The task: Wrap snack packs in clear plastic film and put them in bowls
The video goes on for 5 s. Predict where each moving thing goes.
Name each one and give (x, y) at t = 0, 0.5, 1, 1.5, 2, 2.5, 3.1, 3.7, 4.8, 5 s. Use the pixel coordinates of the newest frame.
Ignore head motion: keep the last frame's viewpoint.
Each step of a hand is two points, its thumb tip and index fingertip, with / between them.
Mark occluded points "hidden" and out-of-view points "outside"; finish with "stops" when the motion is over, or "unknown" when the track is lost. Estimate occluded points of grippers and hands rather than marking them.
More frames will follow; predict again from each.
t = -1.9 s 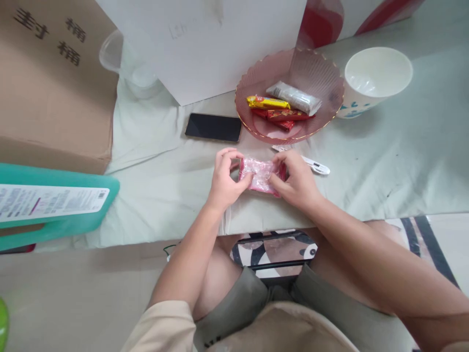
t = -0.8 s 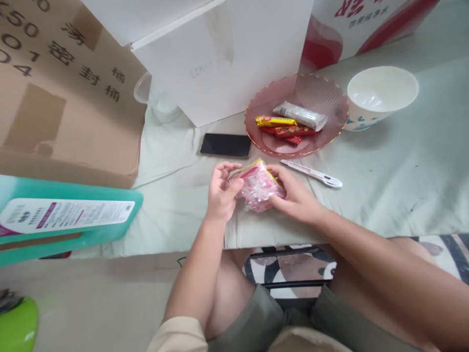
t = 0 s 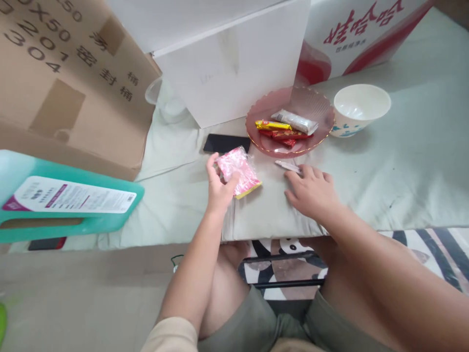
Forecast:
pink and yellow wafer snack packs: (239, 172) (233, 171) (254, 173) (258, 177) (251, 168) (245, 168) (242, 168) (253, 174) (259, 180) (258, 180)
clear plastic film: (239, 171) (234, 170) (253, 173) (257, 176) (253, 166) (248, 166) (242, 165) (253, 171) (255, 178) (255, 176)
white utility knife: (297, 170) (272, 185) (269, 166) (271, 172) (262, 176) (262, 178) (271, 180) (293, 174) (325, 171) (325, 171)
left hand: (238, 172)/(219, 157) (229, 171)/(217, 162) (254, 177)/(242, 167) (260, 183)/(246, 169) (253, 178)/(238, 168) (247, 178)/(229, 167) (238, 176)/(220, 166) (242, 178)/(231, 177) (239, 179)/(239, 179) (236, 179)/(236, 174)
right hand: (288, 189)/(284, 180) (274, 192)/(263, 179) (264, 176)/(261, 167) (267, 177)/(270, 173) (259, 178)/(259, 177) (259, 181)/(257, 178) (270, 183)/(270, 183) (292, 176)/(289, 174) (263, 190)/(260, 173) (267, 186)/(263, 182)

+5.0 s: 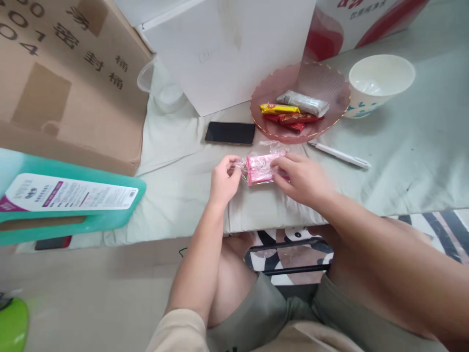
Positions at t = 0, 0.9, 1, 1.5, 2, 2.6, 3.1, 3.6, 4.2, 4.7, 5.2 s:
pink and yellow wafer snack packs: (264, 168) (256, 176) (258, 176) (254, 178) (258, 178) (257, 186) (257, 186) (257, 186) (257, 186) (245, 190) (252, 189)
clear plastic film: (262, 164) (262, 175) (264, 175) (254, 177) (255, 177) (268, 191) (267, 187) (268, 184) (266, 191) stops
left hand: (242, 168)/(241, 163) (219, 164)/(218, 166) (208, 159)/(210, 161) (234, 165)/(229, 159) (220, 155)/(219, 163) (225, 154)/(218, 156) (214, 147)/(214, 156) (223, 145)/(221, 152) (209, 159)/(203, 152) (235, 199)/(231, 199) (231, 171)/(228, 166)
right hand: (275, 173)/(270, 170) (317, 173)/(308, 167) (320, 165)/(312, 159) (281, 174)/(274, 160) (300, 184)/(299, 188) (307, 154)/(306, 151) (312, 150)/(315, 132) (318, 136)/(318, 140) (292, 169)/(287, 169) (250, 197)/(243, 173) (264, 192)/(252, 163)

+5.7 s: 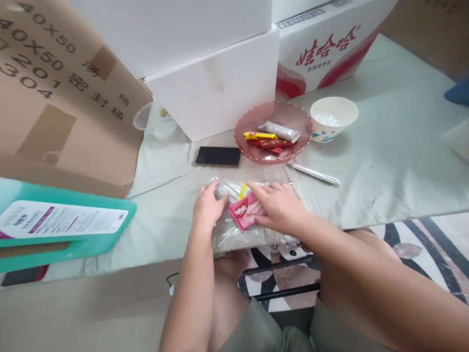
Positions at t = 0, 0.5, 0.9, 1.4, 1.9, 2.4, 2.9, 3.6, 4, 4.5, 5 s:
pink and yellow wafer snack packs: (248, 208) (305, 140) (281, 135) stops
clear plastic film: (253, 210) (253, 210) (255, 217) (235, 207) (232, 199) (235, 195) (241, 206) (236, 191) (222, 195) (209, 213) (206, 208)
left hand: (224, 194)/(217, 181) (224, 196)/(217, 183) (224, 195)/(218, 182) (195, 191)/(196, 179) (250, 194)/(257, 186) (248, 198)/(250, 184) (213, 200)/(216, 192) (226, 230)/(231, 211) (179, 208)/(181, 206) (184, 211)/(182, 211) (184, 208)/(179, 202)
right hand: (256, 215)/(244, 186) (298, 154)/(326, 112) (280, 134)/(286, 105) (271, 231)/(252, 211) (272, 225)/(258, 207) (287, 210)/(280, 217) (292, 219)/(294, 226) (282, 175)/(287, 175) (271, 194)/(271, 176) (267, 205)/(256, 193) (246, 206)/(245, 210)

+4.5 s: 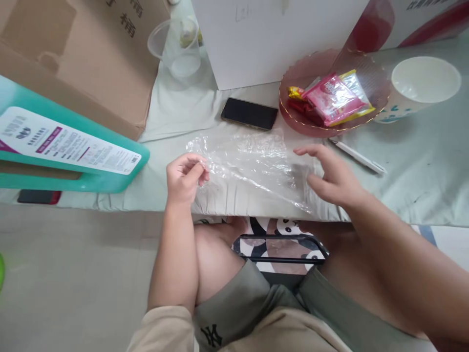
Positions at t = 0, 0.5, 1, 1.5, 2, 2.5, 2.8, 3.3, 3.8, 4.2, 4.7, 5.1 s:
clear plastic film: (251, 168) (246, 161) (253, 159) (253, 162) (254, 168) (258, 171) (256, 166) (265, 199) (266, 186) (284, 153) (264, 178) (275, 184)
left hand: (207, 164)/(204, 164) (208, 160)/(201, 154) (204, 147)/(200, 154) (206, 153)/(202, 160) (208, 155)/(207, 160) (209, 156)/(209, 157) (209, 150)/(209, 149) (250, 160)/(243, 159) (234, 142)/(231, 144) (281, 174)/(289, 161) (266, 154)/(261, 154) (261, 156)/(261, 153)
right hand: (303, 177)/(294, 161) (283, 172)/(279, 177) (307, 150)/(299, 161) (297, 145)/(296, 158) (300, 171)/(296, 155) (290, 177)/(288, 160) (271, 209)/(258, 198) (272, 186)/(270, 158) (275, 171)/(277, 177) (302, 145)/(301, 146) (288, 168)/(287, 145) (290, 161)/(290, 166)

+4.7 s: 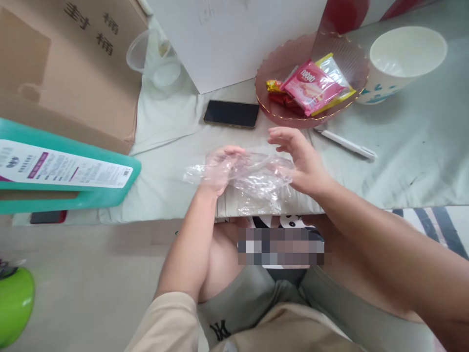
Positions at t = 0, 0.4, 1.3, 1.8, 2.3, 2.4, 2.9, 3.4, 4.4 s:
clear plastic film: (248, 178) (260, 183) (259, 167) (255, 181) (257, 160) (258, 159) (266, 155) (256, 178) (260, 160)
left hand: (245, 154)/(243, 154) (240, 156)/(243, 153) (237, 152)/(238, 143) (249, 161)/(248, 140) (243, 149)/(242, 146) (241, 146)/(239, 143) (248, 149)/(245, 153) (250, 159)/(249, 147) (252, 160)/(249, 154)
right hand: (266, 167)/(263, 143) (268, 159)/(269, 164) (292, 148)/(286, 139) (265, 173)/(258, 153) (279, 144)/(288, 123) (278, 146)/(284, 126) (279, 140)/(276, 150) (269, 170)/(265, 161) (267, 161)/(268, 158)

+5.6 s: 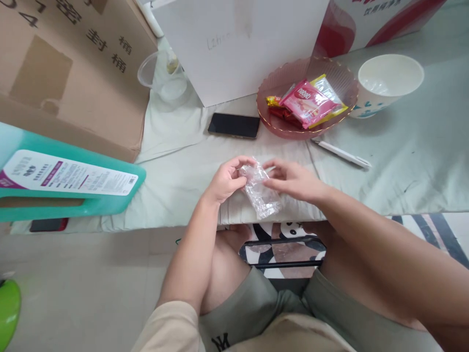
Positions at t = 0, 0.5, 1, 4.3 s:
clear plastic film: (260, 189) (260, 170) (259, 172) (418, 72)
left hand: (248, 179)/(250, 159) (261, 171)/(259, 166) (254, 166)/(252, 169) unknown
right hand: (263, 180)/(266, 177) (263, 173)/(264, 169) (265, 171)/(271, 166) (310, 151)/(314, 155)

